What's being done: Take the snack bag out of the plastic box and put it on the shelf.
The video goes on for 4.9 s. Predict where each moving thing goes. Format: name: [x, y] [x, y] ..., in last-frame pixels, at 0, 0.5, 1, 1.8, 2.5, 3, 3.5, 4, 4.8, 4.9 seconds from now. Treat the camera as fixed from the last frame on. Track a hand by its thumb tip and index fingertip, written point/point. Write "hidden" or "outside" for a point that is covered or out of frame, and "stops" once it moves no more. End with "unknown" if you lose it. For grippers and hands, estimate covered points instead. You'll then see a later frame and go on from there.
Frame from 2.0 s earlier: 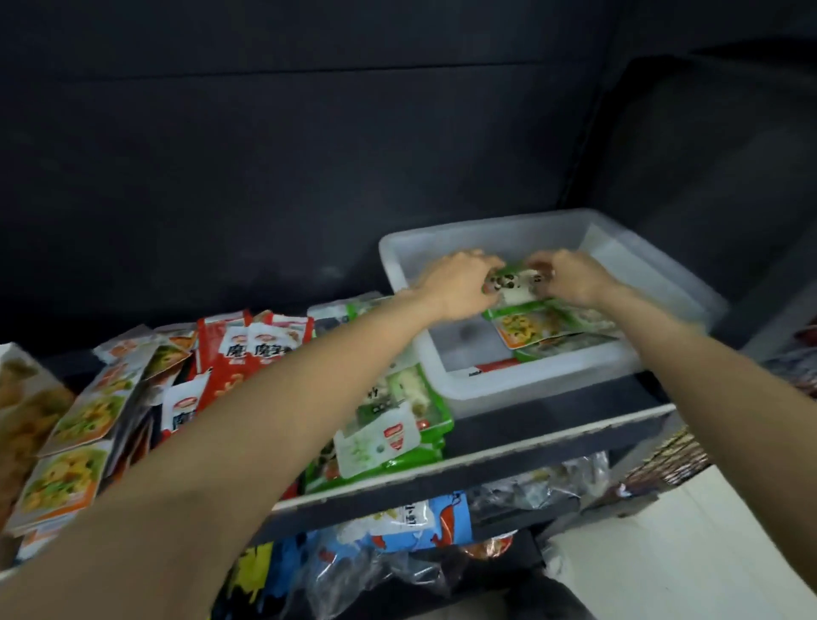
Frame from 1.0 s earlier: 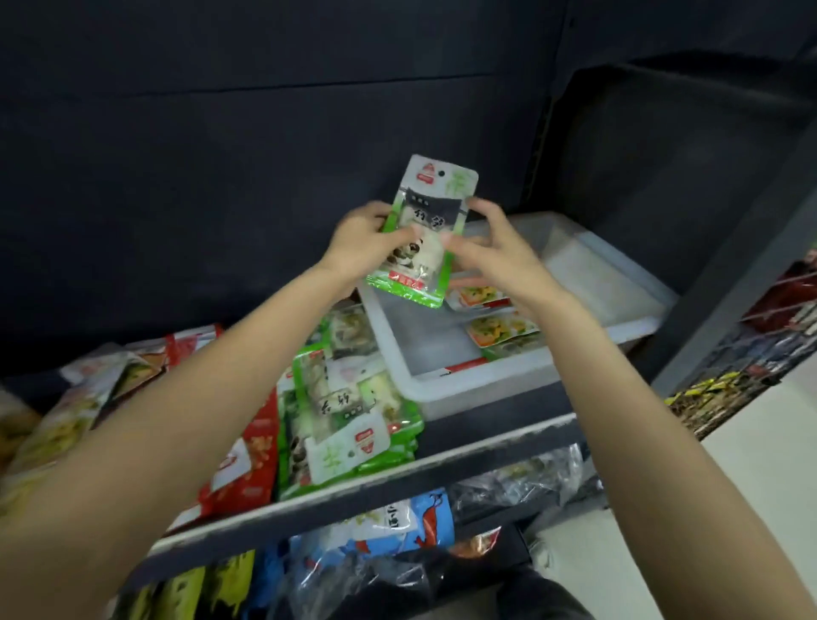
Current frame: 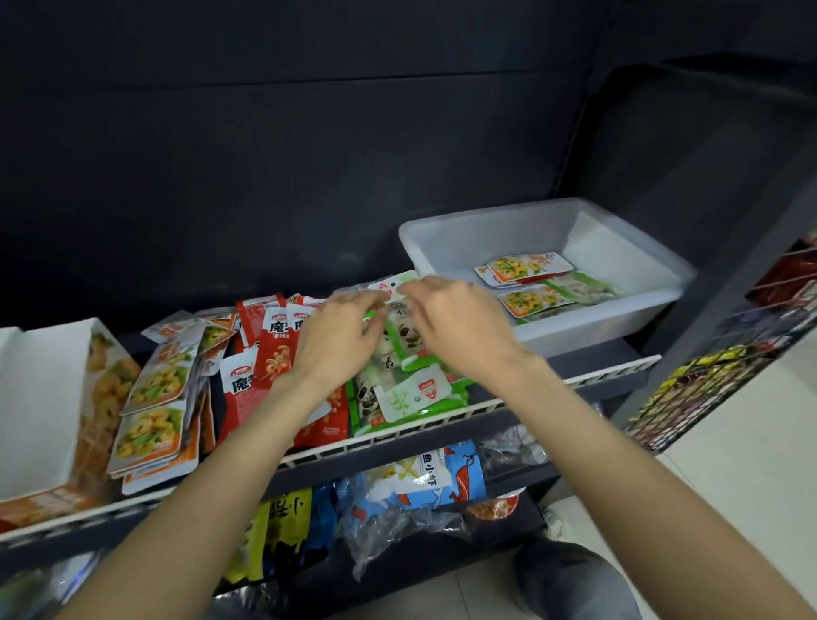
green and white snack bag: [403, 320] [417, 336] stops
orange and white snack packet: [526, 266] [529, 266] [527, 272] [433, 228] [158, 370] [153, 392] stops
red and white snack bag: [490, 276] [490, 276] [490, 276] [490, 276] [490, 276] [490, 276] [513, 291] [503, 282] [316, 325] [278, 345]
left hand: [382, 305]/[388, 289] [529, 254]/[530, 229] [527, 286]/[521, 268] [409, 255]/[415, 251] [172, 422]/[158, 368] [322, 307]/[333, 290] [514, 280]/[505, 259] [510, 294]/[505, 273] [305, 347]/[303, 309] [259, 368]/[233, 322]
right hand: [415, 298]/[402, 282] [549, 275]/[551, 259] [535, 287]/[523, 263] [457, 235]/[484, 168] [180, 395]/[170, 365] [382, 297]/[362, 300] [529, 275]/[541, 251] [527, 274]/[529, 252] [324, 342]/[328, 297] [285, 357]/[291, 319]

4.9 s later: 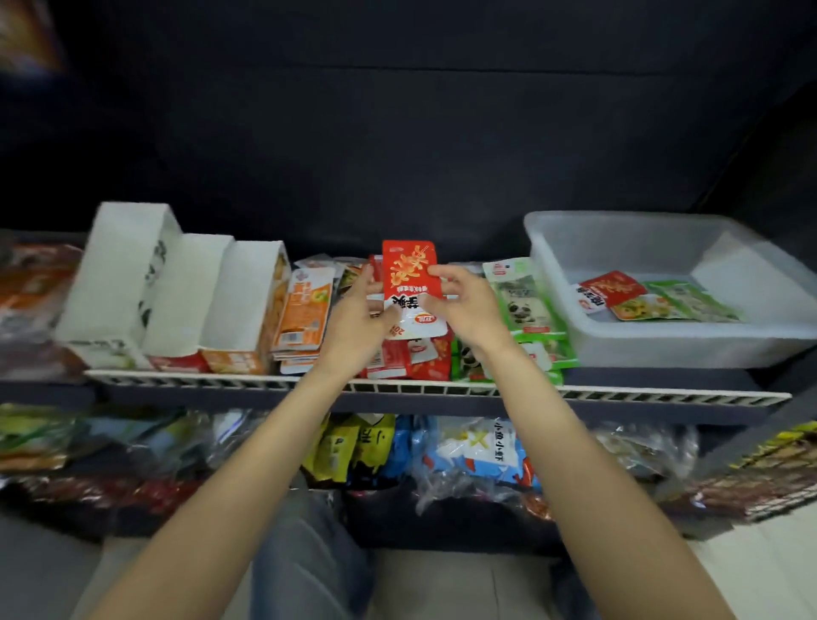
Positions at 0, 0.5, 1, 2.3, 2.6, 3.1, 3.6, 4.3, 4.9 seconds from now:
red and white snack bag: [412, 289] [394, 316] [385, 316] stops
red and white snack bag: [604, 291] [604, 291] [604, 291] [532, 249] [435, 290] [421, 334] [468, 310] stops
green and white snack bag: [693, 302] [693, 302] [693, 302] [693, 302] [693, 302] [693, 302] [682, 294] [668, 285] [559, 232]
left hand: [400, 301]/[385, 262] [385, 333]/[381, 321] [589, 246]/[602, 227] [518, 250]/[510, 242] [422, 301]/[408, 276] [411, 327]/[408, 299] [615, 255]/[630, 240] [656, 293]/[655, 259] [549, 240]/[547, 229]
right hand: [417, 299]/[426, 270] [401, 321]/[405, 306] [624, 265]/[616, 254] [529, 268]/[547, 230] [438, 304]/[446, 271] [422, 342]/[424, 313] [641, 265]/[627, 256] [675, 308]/[680, 297] [631, 226]/[622, 194]

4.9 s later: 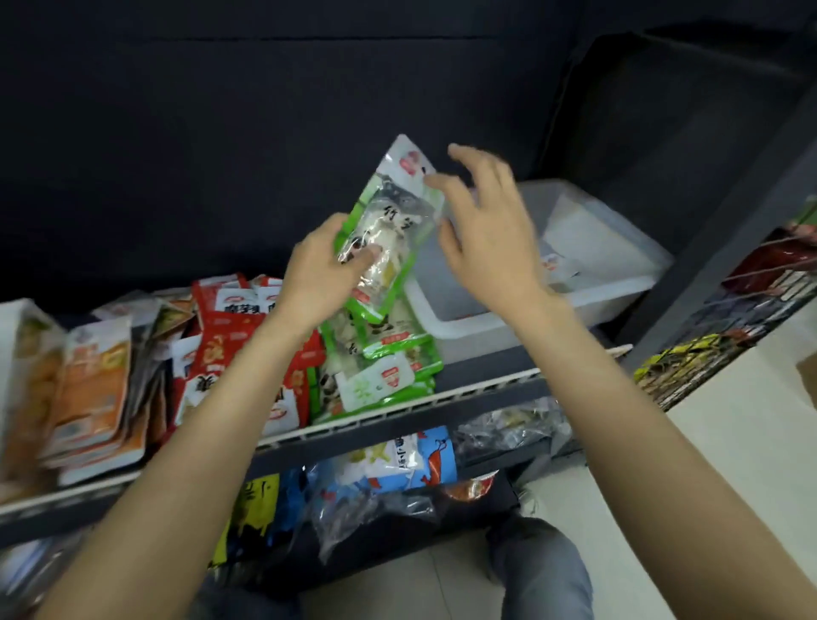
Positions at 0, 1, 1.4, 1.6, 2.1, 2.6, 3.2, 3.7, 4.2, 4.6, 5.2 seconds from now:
green and white snack bag: [387, 230] [371, 312] [381, 335] stops
orange and white snack packet: [502, 283] [502, 283] [502, 283] [502, 283] [490, 266] [395, 210] [104, 353] [105, 362] [105, 362] hidden hidden
orange and white snack packet: hidden hidden hidden hidden [523, 275] [523, 275] [523, 275] [523, 275] [523, 275] [522, 264] [503, 211]
green and white snack bag: [526, 299] [526, 299] [526, 299] [526, 299] [526, 299] [526, 299] [526, 299] [526, 299] [526, 299] [511, 298] [510, 282]
left hand: [378, 242]/[375, 228] [351, 337]/[354, 316] [426, 257]/[442, 242] [481, 252]/[491, 232] [487, 259]/[489, 248] [394, 226]/[379, 196] [98, 404]/[84, 360] [165, 348]/[175, 331] [494, 250]/[505, 237] [508, 276]/[497, 259] [494, 220]/[493, 208]
right hand: [456, 214]/[441, 178] [379, 353]/[364, 325] [491, 252]/[477, 245] [510, 265]/[500, 247] [512, 252]/[509, 230] [416, 242]/[418, 202] [116, 375]/[135, 343] [236, 316]/[225, 311] [524, 295]/[517, 261] [537, 312]/[512, 267] [519, 272]/[520, 240]

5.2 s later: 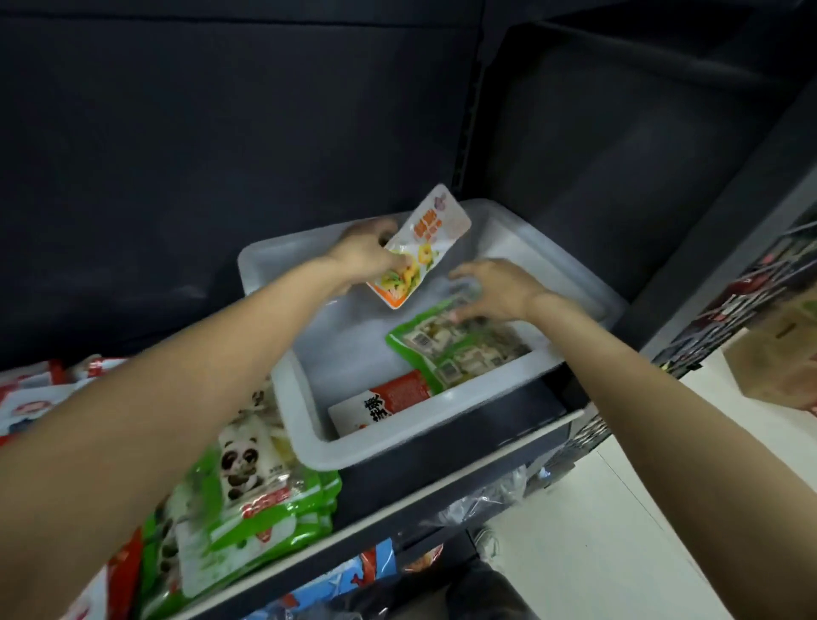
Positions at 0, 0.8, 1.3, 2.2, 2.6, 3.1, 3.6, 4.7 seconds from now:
orange and white snack packet: [419, 247] outside outside stops
green and white snack bag: [437, 332] [348, 443] [348, 443] [445, 328] [417, 277] [155, 427] [224, 440] [263, 487]
left hand: [409, 259]/[407, 244] outside outside [454, 362]/[430, 309] [406, 303]/[410, 268] [168, 457]/[165, 392] [206, 496]/[217, 437] [449, 374]/[439, 334]
right hand: [447, 319]/[447, 275] outside outside [457, 336]/[449, 303] [429, 276]/[431, 253] [210, 501]/[185, 442] [260, 527]/[236, 474] [481, 287]/[472, 291]

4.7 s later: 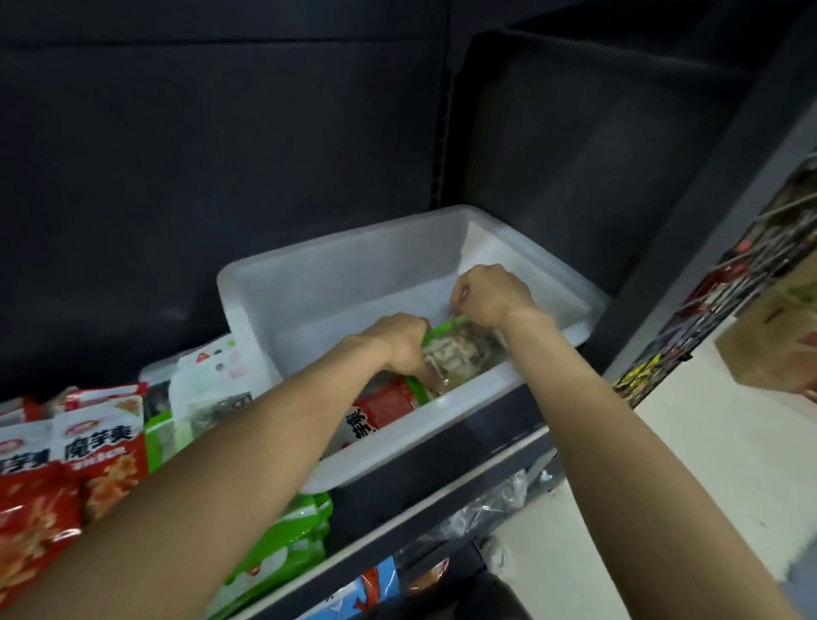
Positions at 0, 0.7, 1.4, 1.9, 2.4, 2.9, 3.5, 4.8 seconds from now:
green and white snack bag: [460, 353] [376, 243] [214, 431] [217, 392] stops
orange and white snack packet: hidden [441, 351] [441, 351] [441, 351] [434, 328] [320, 254] outside hidden
left hand: [439, 382]/[427, 342] [361, 283]/[355, 285] [186, 425]/[202, 396] [308, 321]/[321, 276] [426, 330]/[408, 303] [290, 277]/[274, 275] outside [443, 384]/[433, 312]
right hand: [466, 292]/[458, 297] [384, 252]/[399, 239] [166, 483]/[215, 407] [426, 311]/[422, 308] [426, 329]/[434, 297] [372, 250]/[398, 209] outside [483, 368]/[445, 319]

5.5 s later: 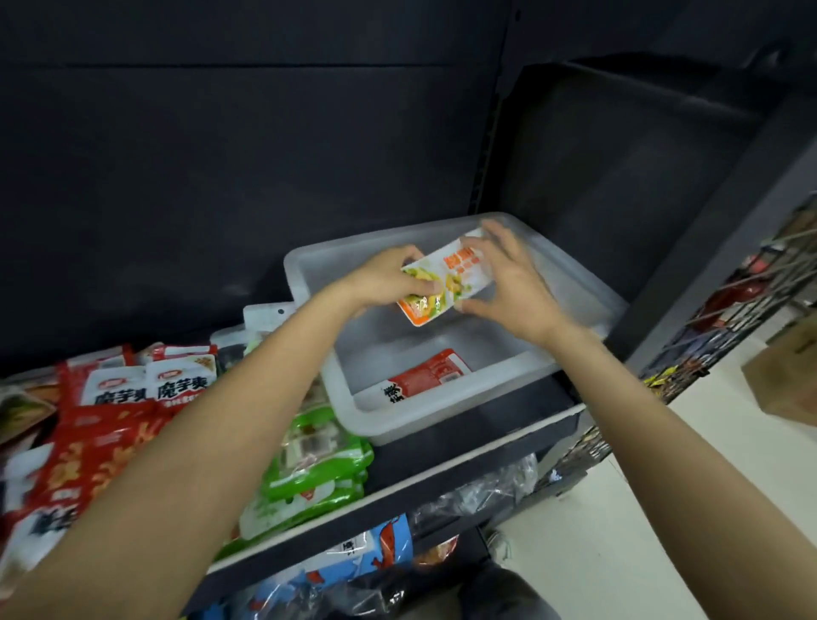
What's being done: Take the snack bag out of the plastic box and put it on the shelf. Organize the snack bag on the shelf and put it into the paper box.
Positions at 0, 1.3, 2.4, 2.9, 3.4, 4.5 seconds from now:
orange and white snack packet: [447, 277] outside outside stops
red and white snack bag: [412, 381] [412, 381] [413, 375] [419, 334] [434, 289] outside
left hand: [442, 287]/[433, 270] outside [396, 340]/[399, 320] [411, 355]/[405, 325] [420, 283]/[432, 272] [25, 606]/[37, 544]
right hand: [457, 302]/[462, 241] outside [433, 381]/[400, 338] [433, 361]/[426, 318] [470, 292]/[459, 289] [94, 502]/[112, 465]

